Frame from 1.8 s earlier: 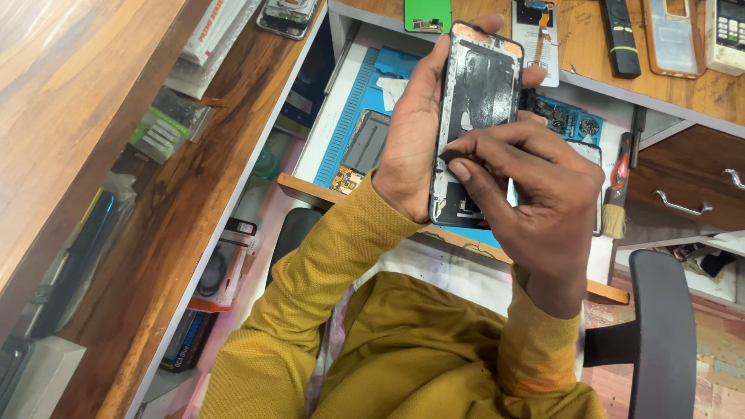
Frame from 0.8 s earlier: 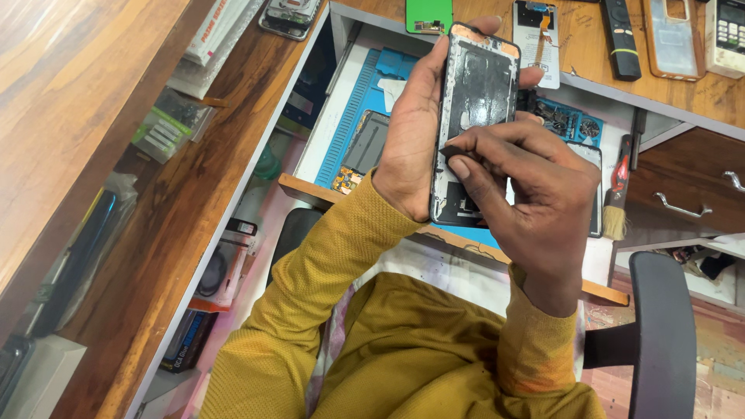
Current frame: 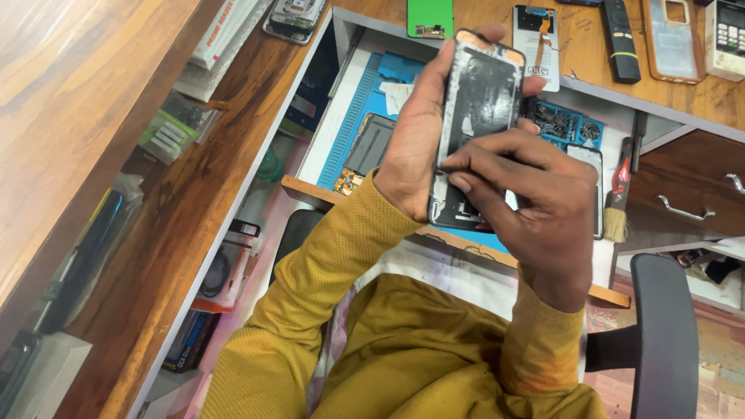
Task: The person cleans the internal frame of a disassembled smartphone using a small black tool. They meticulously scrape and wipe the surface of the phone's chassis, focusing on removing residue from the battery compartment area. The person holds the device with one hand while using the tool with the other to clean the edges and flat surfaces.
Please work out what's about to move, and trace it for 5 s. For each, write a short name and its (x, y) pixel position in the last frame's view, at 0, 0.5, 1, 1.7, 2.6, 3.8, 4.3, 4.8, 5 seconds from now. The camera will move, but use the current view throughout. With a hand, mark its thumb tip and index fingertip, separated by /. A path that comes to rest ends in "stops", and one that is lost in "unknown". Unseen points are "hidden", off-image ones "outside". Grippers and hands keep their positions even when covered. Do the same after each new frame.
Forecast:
small black scraping pick: (446, 171) (448, 163) (444, 175) (453, 170) (455, 182) (452, 195) (453, 177) (447, 181) (446, 185)
right hand: (455, 176)/(457, 154) (452, 168)/(456, 146) (452, 184)/(457, 166) (456, 179)/(462, 154) (457, 187)/(459, 164) (456, 201)/(456, 177) (456, 186)/(460, 160) (450, 182)/(455, 164) (453, 187)/(455, 170)

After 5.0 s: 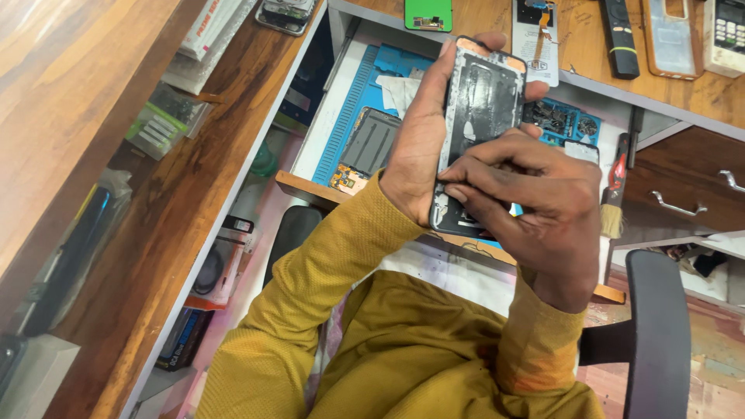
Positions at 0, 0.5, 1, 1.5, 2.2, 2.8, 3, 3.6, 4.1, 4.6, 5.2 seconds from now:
small black scraping pick: (446, 184) (455, 185) (446, 176) (445, 177) (454, 192) (440, 191) (436, 207) (445, 177) (440, 200) (447, 176) (445, 190)
left hand: (439, 47)/(494, 51) (436, 46)/(490, 51) (431, 45)/(489, 42) (430, 43)/(488, 43) (435, 41)/(489, 48) (431, 40)/(486, 46) (436, 46)/(496, 44) (428, 40)/(488, 41) (424, 42)/(478, 47) (426, 39)/(480, 45) (423, 49)/(477, 40)
right hand: (452, 186)/(455, 168) (458, 191)/(461, 171) (451, 186)/(456, 161) (449, 185)/(454, 159) (461, 196)/(461, 173) (446, 194)/(445, 174) (448, 212)/(442, 194) (451, 185)/(458, 162) (449, 207)/(446, 186) (453, 185)/(458, 164) (445, 196)/(452, 174)

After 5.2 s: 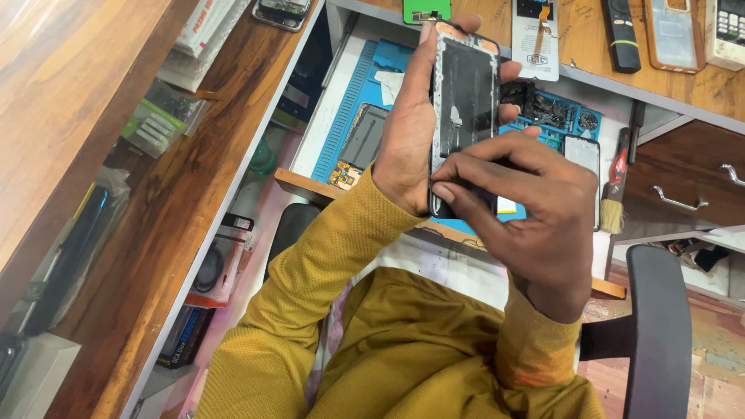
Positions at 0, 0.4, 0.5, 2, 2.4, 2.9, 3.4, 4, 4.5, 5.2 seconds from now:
disassembled smartphone frame: (466, 121) (466, 130) (468, 131) (484, 114) (483, 111) (480, 116) (474, 111) (474, 111) (467, 106) (464, 100)
small black scraping pick: (440, 183) hidden hidden (454, 170) (438, 167) (438, 181) (441, 170) (439, 165) (424, 187) (432, 155)
left hand: (417, 38)/(473, 28) (426, 44)/(476, 40) (429, 41)/(484, 40) (430, 27)/(529, 25) (429, 24)/(522, 31) (435, 33)/(519, 37) (436, 35)/(508, 51) (435, 34)/(505, 48) (430, 34)/(500, 41) (422, 27)/(495, 34)
right hand: (441, 189)/(447, 167) (576, 159)/(557, 155) (648, 146)/(630, 140) (459, 180)/(478, 148) (450, 180)/(464, 149) (442, 186)/(446, 155) (447, 179)/(450, 156) (442, 170)/(447, 149) (425, 182)/(428, 166) (443, 161)/(447, 136)

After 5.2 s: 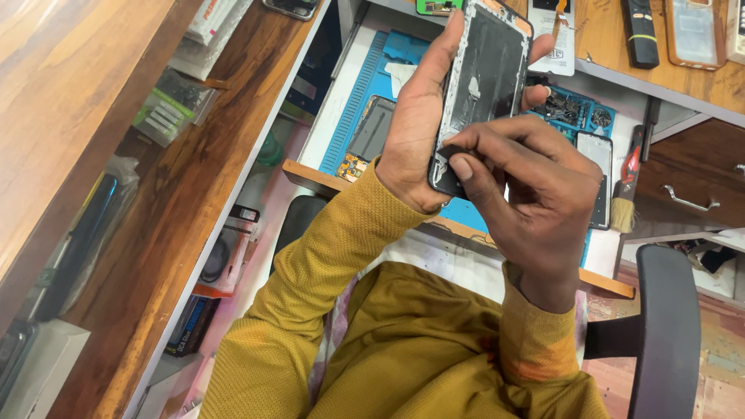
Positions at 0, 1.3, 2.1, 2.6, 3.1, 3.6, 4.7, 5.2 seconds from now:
small black scraping pick: (449, 151) (434, 183) (435, 157) (435, 180) (445, 151) (440, 160) (443, 164) (447, 164)
right hand: (460, 158)/(465, 133) (439, 180)/(440, 163) (442, 166)/(447, 146) (442, 183)/(445, 174) (448, 155)/(458, 130) (446, 164)/(448, 144) (444, 164)/(447, 142) (448, 166)/(454, 152)

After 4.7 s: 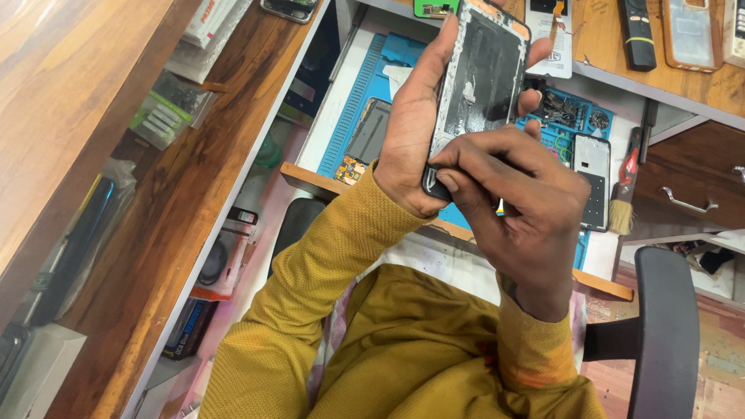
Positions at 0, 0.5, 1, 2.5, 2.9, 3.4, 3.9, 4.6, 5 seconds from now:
small black scraping pick: (439, 168) (443, 168) (442, 161) (438, 165) (430, 186) (440, 169) (430, 190) (447, 189) (446, 174)
left hand: (436, 28)/(510, 29) (435, 28)/(510, 35) (435, 28)/(507, 36) (433, 32)/(500, 26) (436, 30)/(514, 38) (430, 35)/(513, 36) (433, 30)/(521, 42) (445, 40)/(510, 36) (443, 37)/(505, 31)
right hand: (439, 168)/(442, 146) (444, 170)/(449, 156) (446, 164)/(453, 141) (445, 168)/(450, 144) (437, 191)/(442, 172) (447, 174)/(452, 155) (433, 191)/(438, 170) (444, 192)/(451, 175) (447, 177)/(453, 156)

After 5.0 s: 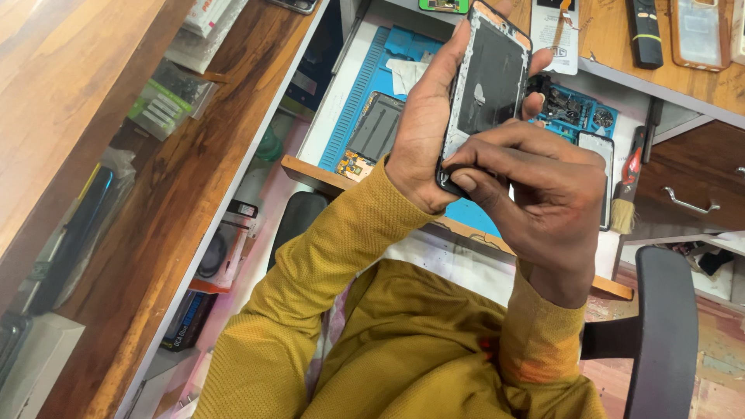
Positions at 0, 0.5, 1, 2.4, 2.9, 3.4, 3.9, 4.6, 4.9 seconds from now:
disassembled smartphone frame: (485, 101) (483, 100) (492, 110) (539, 152) (555, 155) (561, 112) (522, 165) (504, 170) (505, 171)
small black scraping pick: (453, 169) (442, 182) (461, 168) hidden hidden hidden hidden (463, 143) (466, 141)
left hand: (452, 29)/(515, 22) (447, 29)/(522, 28) (458, 31)/(525, 38) (521, 54)/(609, 70) (496, 41)/(602, 19) (615, 203)/outside (534, 229)/(502, 130) (513, 216)/(480, 111) (512, 219)/(484, 121)
right hand: (453, 172)/(460, 151) (442, 184)/(450, 163) (463, 172)/(473, 147) (728, 116)/(684, 118) (687, 108)/(644, 142) (692, 126)/(656, 149) (571, 147)/(571, 100) (469, 158)/(480, 133) (472, 156)/(483, 131)

